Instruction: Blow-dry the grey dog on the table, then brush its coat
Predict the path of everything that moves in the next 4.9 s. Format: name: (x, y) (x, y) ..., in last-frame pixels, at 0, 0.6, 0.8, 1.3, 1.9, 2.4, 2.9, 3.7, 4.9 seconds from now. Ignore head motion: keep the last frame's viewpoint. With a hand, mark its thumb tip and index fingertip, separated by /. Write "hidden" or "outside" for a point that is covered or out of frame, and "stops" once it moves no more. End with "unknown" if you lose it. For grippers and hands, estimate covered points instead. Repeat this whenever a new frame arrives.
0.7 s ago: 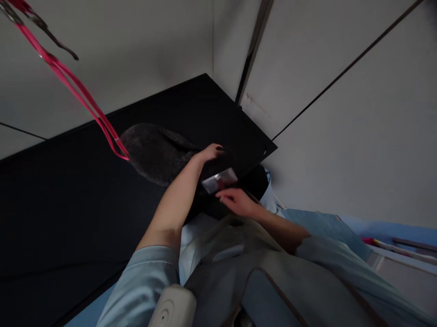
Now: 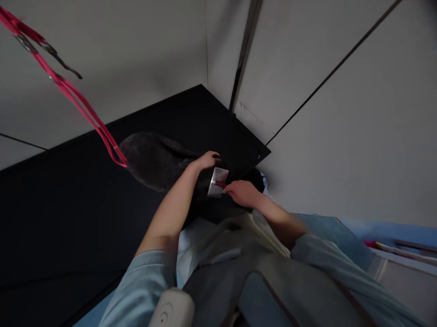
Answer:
red-handled slicker brush: (220, 183) (223, 219) (223, 190) (215, 208) (213, 227) (205, 229) (199, 217) (205, 241) (212, 240)
grey dog: (160, 163) (165, 166) (164, 165) (163, 164) (164, 174) (157, 180) (156, 179) (160, 185) (162, 176)
left hand: (222, 162)/(222, 162) (220, 164)/(223, 164) (221, 165)/(223, 165) (223, 168)/(224, 168) (219, 175)/(220, 173) (210, 186)/(203, 187) (206, 180)/(197, 186) (177, 187)/(171, 198) (199, 188)/(190, 187)
right hand: (236, 192)/(229, 193) (226, 221)/(220, 223) (226, 209)/(220, 210) (222, 218)/(216, 218) (219, 230)/(213, 231) (211, 245)/(206, 247) (211, 240)/(204, 242) (209, 245)/(209, 247) (216, 242)/(215, 244)

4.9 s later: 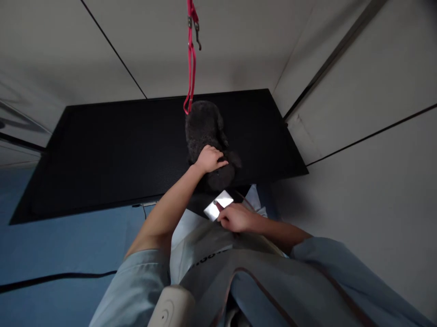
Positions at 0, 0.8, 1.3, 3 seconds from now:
red-handled slicker brush: (219, 207) (220, 177) (217, 208) (203, 186)
grey dog: (206, 139) (203, 135) (205, 141) (193, 136)
left hand: (228, 162)/(221, 160) (231, 164)/(227, 163) (238, 165)/(227, 168) (193, 180)/(201, 166)
right hand: (222, 210)/(219, 213) (220, 202)/(220, 205) (222, 213)/(218, 215) (213, 201)/(208, 204)

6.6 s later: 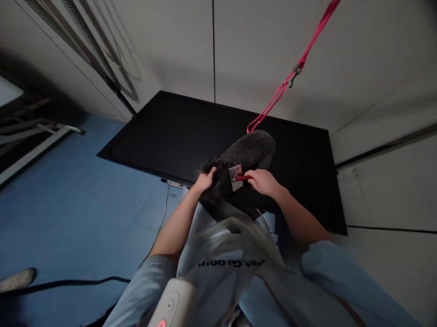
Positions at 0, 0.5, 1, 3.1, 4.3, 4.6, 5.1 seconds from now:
red-handled slicker brush: (238, 178) (247, 170) (212, 197) (213, 200) (208, 210) (205, 230) (217, 202)
left hand: (214, 166)/(215, 163) (215, 169)/(215, 167) (197, 170)/(204, 172) unknown
right hand: (247, 179)/(244, 177) (250, 178)/(244, 174) (216, 212)/(217, 211) (207, 212)/(208, 217) (206, 214)/(206, 219) (204, 225)/(207, 232) (215, 210)/(215, 213)

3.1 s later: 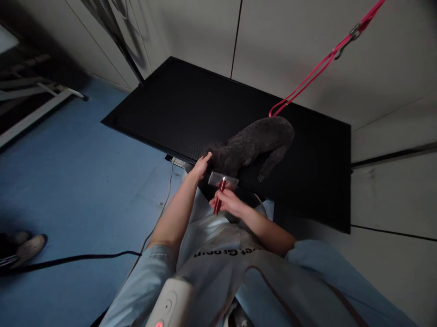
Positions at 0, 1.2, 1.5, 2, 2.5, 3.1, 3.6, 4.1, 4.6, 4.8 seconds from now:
red-handled slicker brush: (223, 184) (218, 193) (212, 213) (228, 187) (227, 178) (235, 168) (223, 187) (217, 199) (233, 189) (235, 204)
grey dog: hidden (252, 146) (254, 147) (257, 144) (257, 142) (258, 140) (255, 144) (253, 146) (257, 143) (261, 141)
right hand: (216, 195)/(217, 201) (216, 197)/(215, 202) (212, 208)/(213, 214) (225, 194)/(224, 197) (222, 188)/(222, 193) (226, 184)/(225, 189) (216, 194)/(217, 200) (216, 199)/(217, 203) (231, 201)/(231, 203) (236, 216)/(238, 214)

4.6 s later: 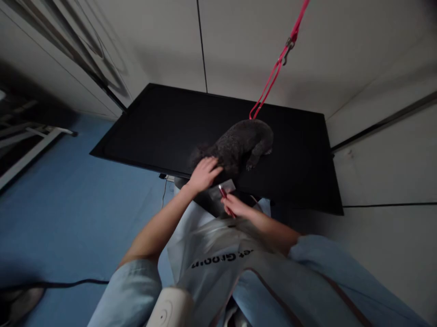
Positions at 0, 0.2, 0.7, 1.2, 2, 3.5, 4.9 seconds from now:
red-handled slicker brush: (223, 193) (227, 207) (232, 161) (248, 149) (253, 137) (248, 134) (226, 158)
grey dog: (236, 145) (239, 143) (243, 140) (241, 137) (238, 135) (231, 139) hidden
left hand: (212, 175)/(219, 167) (224, 175)/(230, 170) (224, 149)/(221, 158) (223, 149)/(222, 155) (223, 143)/(223, 146) (218, 149)/(221, 149) unknown
right hand: (222, 204)/(224, 207) (229, 218)/(231, 216) (248, 163)/(248, 163) (255, 146)/(254, 149) (255, 137)/(253, 144) (251, 130)/(251, 138) (242, 147)/(241, 152)

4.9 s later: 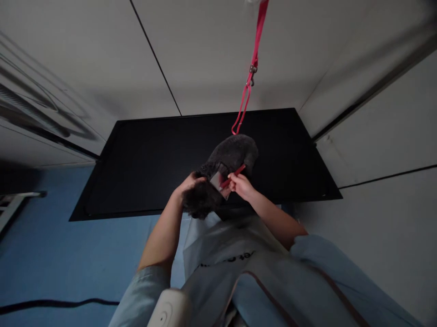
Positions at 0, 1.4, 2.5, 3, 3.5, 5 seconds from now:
red-handled slicker brush: (223, 183) (234, 158) (248, 183) (216, 199) (232, 213) (246, 161)
grey dog: hidden (219, 169) (229, 166) (228, 163) (229, 167) (232, 154)
right hand: (235, 169)/(235, 173) (234, 152)/(236, 155) (253, 180)/(255, 181) (221, 220)/(219, 220) (234, 224)/(231, 221) (246, 154)/(248, 152)

